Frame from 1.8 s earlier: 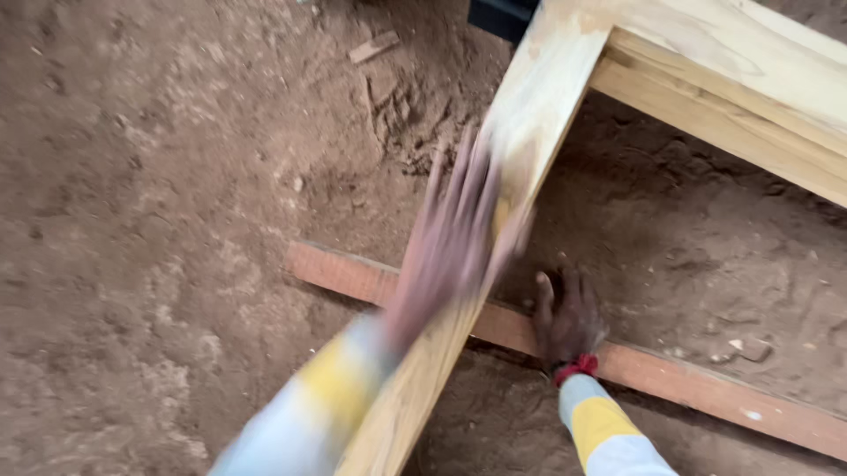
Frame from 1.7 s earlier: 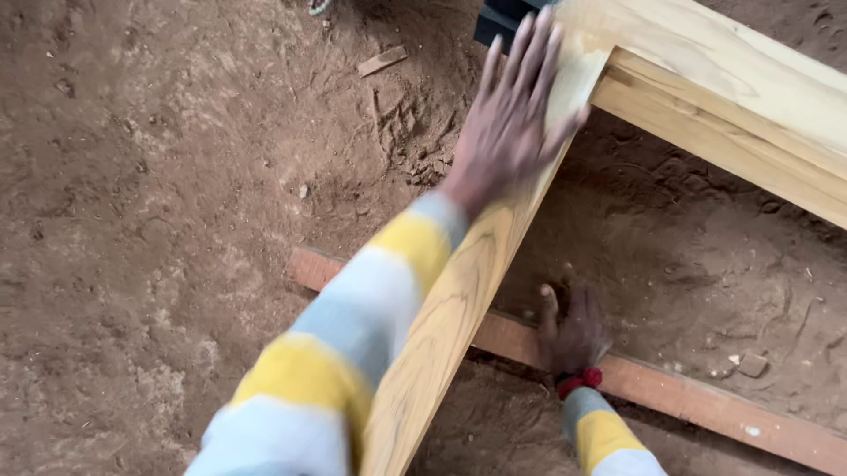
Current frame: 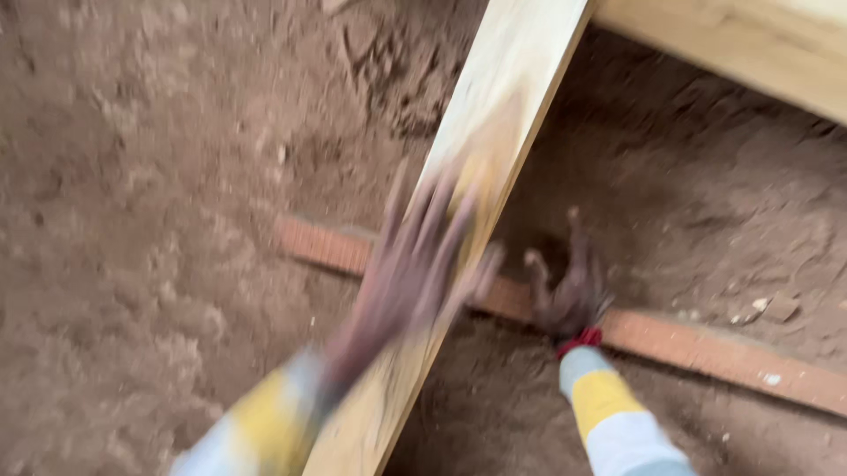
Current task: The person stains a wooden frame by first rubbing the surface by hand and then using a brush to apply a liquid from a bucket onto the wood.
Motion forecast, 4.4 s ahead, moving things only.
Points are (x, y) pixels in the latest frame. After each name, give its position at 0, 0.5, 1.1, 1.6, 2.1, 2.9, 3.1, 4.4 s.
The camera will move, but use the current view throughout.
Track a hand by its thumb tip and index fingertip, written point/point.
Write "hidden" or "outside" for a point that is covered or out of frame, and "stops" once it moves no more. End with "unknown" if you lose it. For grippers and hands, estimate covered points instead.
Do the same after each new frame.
left hand: (498, 235)/(505, 177) (461, 385)/(446, 315) (518, 190)/(519, 121) outside outside outside outside outside
right hand: (532, 251)/(576, 211) (536, 252)/(584, 207) (536, 247)/(584, 204) (523, 260)/(573, 219) (506, 249)/(552, 207) (585, 166)/(579, 155) outside outside

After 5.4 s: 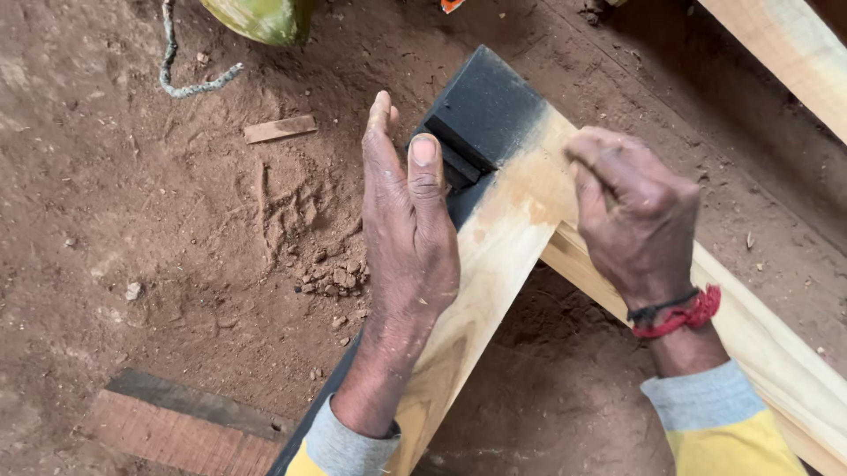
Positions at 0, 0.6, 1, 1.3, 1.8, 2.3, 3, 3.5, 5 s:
folded piece of sandpaper: hidden hidden hidden hidden hidden (583, 116) (558, 209) (536, 292) (616, 180)
left hand: (419, 145)/(380, 96) (396, 165)/(381, 124) (392, 153)/(374, 104) (411, 179)/(383, 109) (429, 188)/(394, 107) (432, 148)/(401, 74) (459, 126)/(419, 45) (482, 133)/(427, 32) (532, 176)/(463, 37)
right hand: (582, 153)/(573, 144) (576, 156)/(568, 148) (564, 193)/(555, 175) (565, 199)/(554, 178) (591, 223)/(578, 192) (570, 196)/(562, 161) (607, 203)/(587, 208) (590, 296)/(562, 274) (622, 214)/(589, 191)

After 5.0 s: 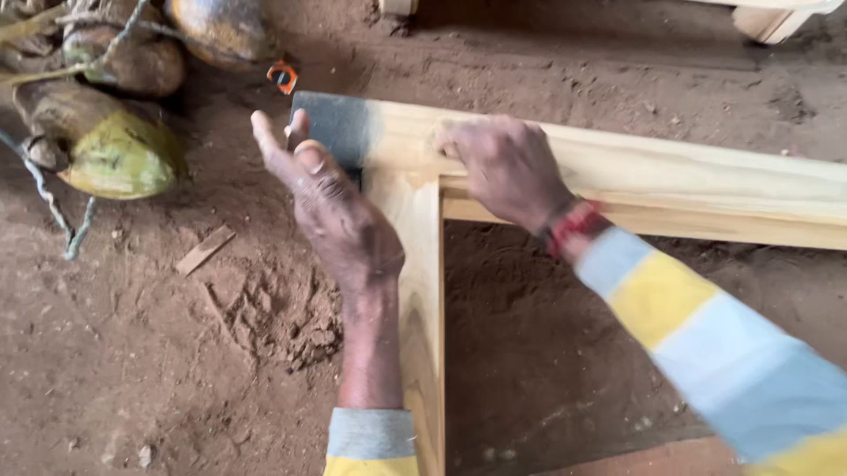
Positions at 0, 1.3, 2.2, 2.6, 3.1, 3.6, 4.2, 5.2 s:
folded piece of sandpaper: (447, 140) hidden (421, 117) (415, 105) (442, 199) (454, 117) (464, 111) (466, 175)
left hand: (298, 162)/(247, 116) (296, 152)/(245, 112) (278, 139)/(231, 106) (276, 147)/(229, 111) (270, 143)/(224, 105) (284, 150)/(236, 113) (283, 138)/(232, 102) (285, 139)/(232, 102)
right hand: (467, 160)/(439, 160) (473, 185)/(440, 178) (413, 125)/(421, 112) (400, 124)/(414, 106) (420, 172)/(428, 151) (437, 145)/(447, 130) (450, 130)/(464, 114) (449, 159)/(462, 140)

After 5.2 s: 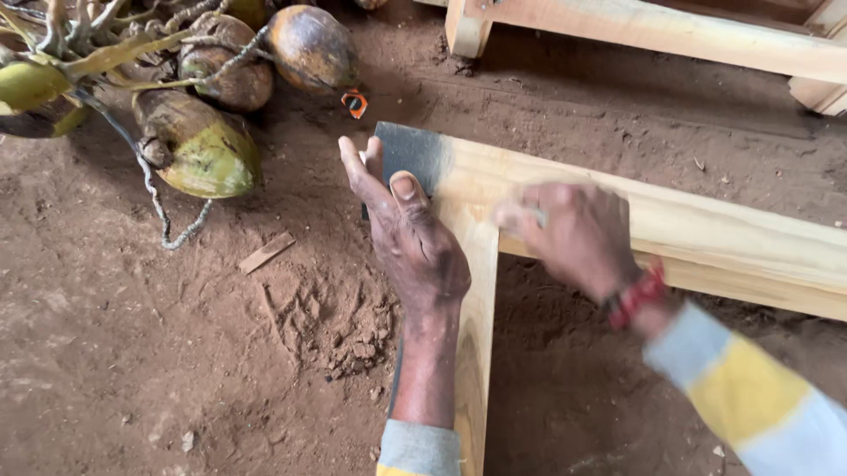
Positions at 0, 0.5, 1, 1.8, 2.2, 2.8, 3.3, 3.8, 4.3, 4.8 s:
folded piece of sandpaper: (521, 216) (548, 144) (513, 172) (456, 220) (464, 151) (460, 240) (451, 196) (442, 155) (442, 163) (442, 155)
left hand: (398, 179)/(338, 137) (400, 178)/(339, 140) (400, 176)/(341, 141) (383, 200)/(336, 153) (391, 205)/(342, 151) (389, 201)/(359, 147) (391, 208)/(364, 151) (384, 202)/(368, 145) (385, 206)/(356, 145) (367, 202)/(331, 147)
right hand: (507, 198)/(520, 182) (535, 169)/(532, 137) (489, 165)/(480, 162) (476, 225)/(464, 201) (464, 171)/(466, 155) (479, 234)/(454, 216) (469, 220)/(462, 197) (443, 178)/(437, 160) (454, 184)/(441, 168) (450, 177)/(435, 161)

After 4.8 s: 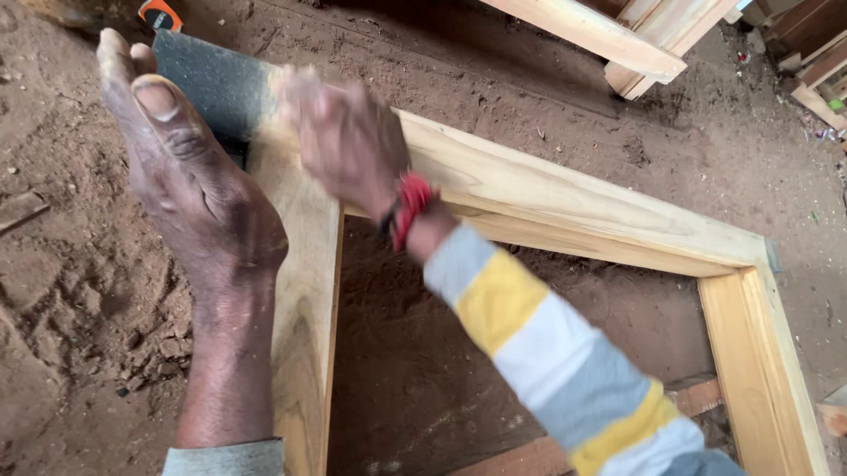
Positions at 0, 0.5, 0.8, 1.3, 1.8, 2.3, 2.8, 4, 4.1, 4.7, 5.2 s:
folded piece of sandpaper: (291, 87) hidden hidden hidden (313, 192) (336, 210) hidden hidden hidden hidden hidden
left hand: (158, 116)/(104, 40) (164, 97)/(117, 37) (159, 85)/(119, 30) (150, 88)/(107, 23) (137, 88)/(97, 24) (159, 76)/(117, 16) (162, 75)/(113, 10) (158, 51)/outside (154, 56)/outside (186, 68)/outside (376, 186)/(316, 110)
right hand: (302, 115)/(282, 94) (318, 130)/(313, 94) (342, 162)/(324, 159) (350, 155)/(335, 146) (353, 188)/(324, 170) (386, 201)/(333, 176) (383, 171)/(342, 148) (323, 131)/(319, 117) (312, 115)/(321, 108) (377, 81)/(358, 70) (478, 161)/(473, 166)

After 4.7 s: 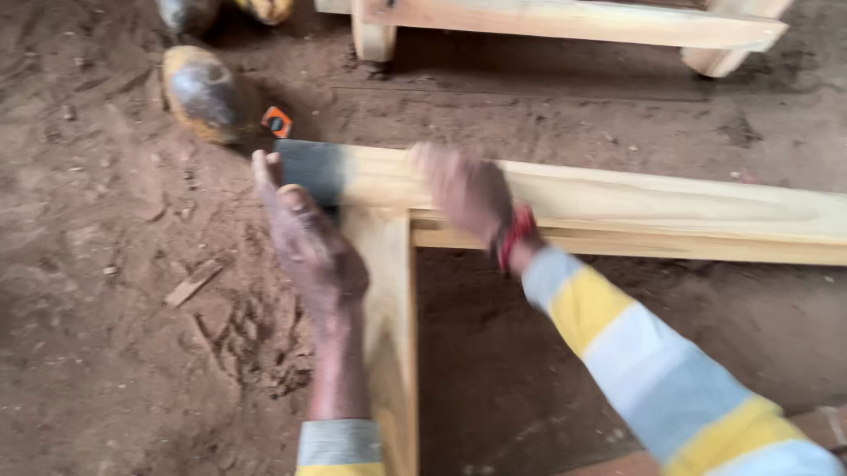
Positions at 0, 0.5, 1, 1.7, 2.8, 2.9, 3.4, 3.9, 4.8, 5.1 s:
folded piece of sandpaper: hidden hidden outside outside outside outside outside outside outside (75, 312)
paintbrush with red handle: hidden outside outside outside outside outside outside outside outside (400, 383)
left hand: (294, 206)/(261, 158) (425, 247)/(382, 195) (736, 453)/(752, 414) outside outside outside outside outside outside/(167, 446) (3, 368)/(123, 280)
right hand: (429, 157)/(415, 152) (525, 204)/(522, 207) outside/(827, 463) outside outside outside outside outside (567, 446)/(554, 414) (470, 357)/(465, 326)

